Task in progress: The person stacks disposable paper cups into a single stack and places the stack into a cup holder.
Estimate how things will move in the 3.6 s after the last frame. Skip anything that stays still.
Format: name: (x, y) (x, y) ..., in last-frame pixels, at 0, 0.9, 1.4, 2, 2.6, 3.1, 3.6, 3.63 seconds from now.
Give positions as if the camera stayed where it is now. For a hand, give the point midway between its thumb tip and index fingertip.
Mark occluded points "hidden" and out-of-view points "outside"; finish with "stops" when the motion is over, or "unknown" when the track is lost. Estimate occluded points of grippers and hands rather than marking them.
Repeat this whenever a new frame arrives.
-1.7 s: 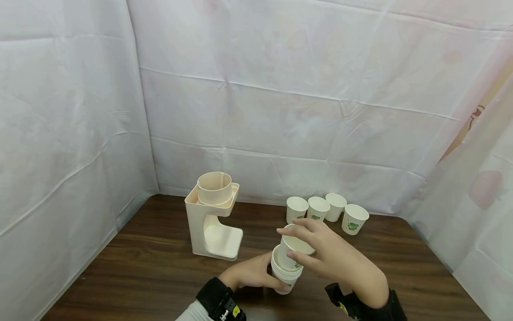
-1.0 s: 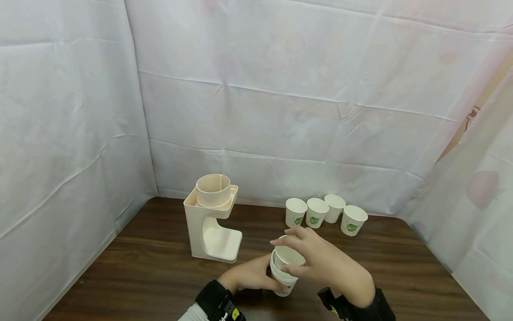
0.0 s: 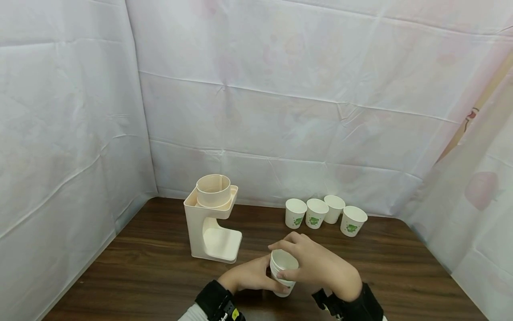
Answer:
right hand: (272, 265) (281, 263) (292, 254) (296, 239) (295, 229) (292, 225) (291, 212) (291, 212)

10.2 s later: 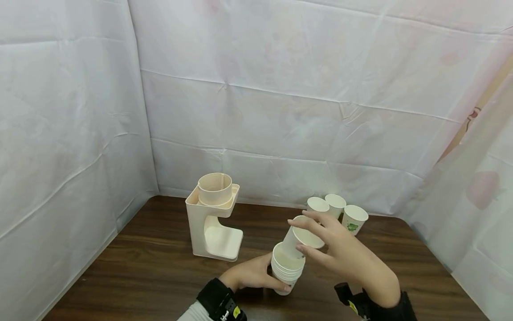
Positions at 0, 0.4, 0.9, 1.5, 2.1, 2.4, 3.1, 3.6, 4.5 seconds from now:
white paper cup with green logo: (302, 238) (294, 247) (291, 250) (289, 253) stops
right hand: (294, 238) (286, 247) (280, 252) (277, 258) (275, 263) (275, 262) (283, 256) (296, 239) (311, 217)

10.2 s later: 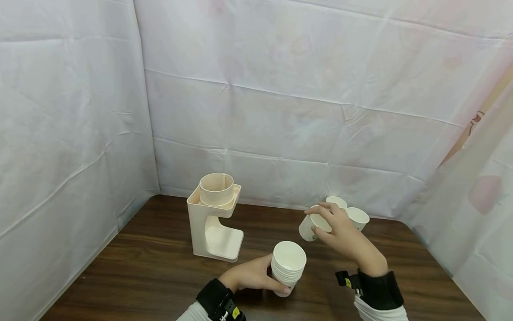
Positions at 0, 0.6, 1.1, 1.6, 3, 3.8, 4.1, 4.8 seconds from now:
white paper cup with green logo: (313, 225) (315, 221) (311, 224) (301, 232) (290, 254) stops
right hand: (309, 223) (311, 220) (308, 226) (297, 235) (277, 260) (276, 262) (278, 258) (295, 252)

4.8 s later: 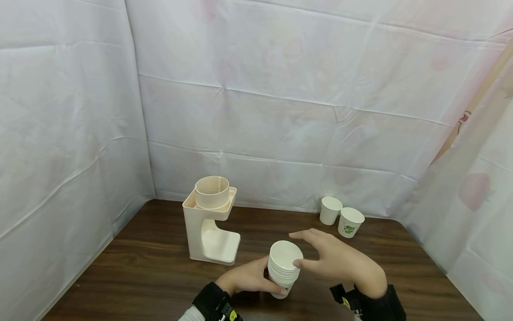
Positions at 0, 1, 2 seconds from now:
right hand: (291, 252) (325, 229) (343, 215)

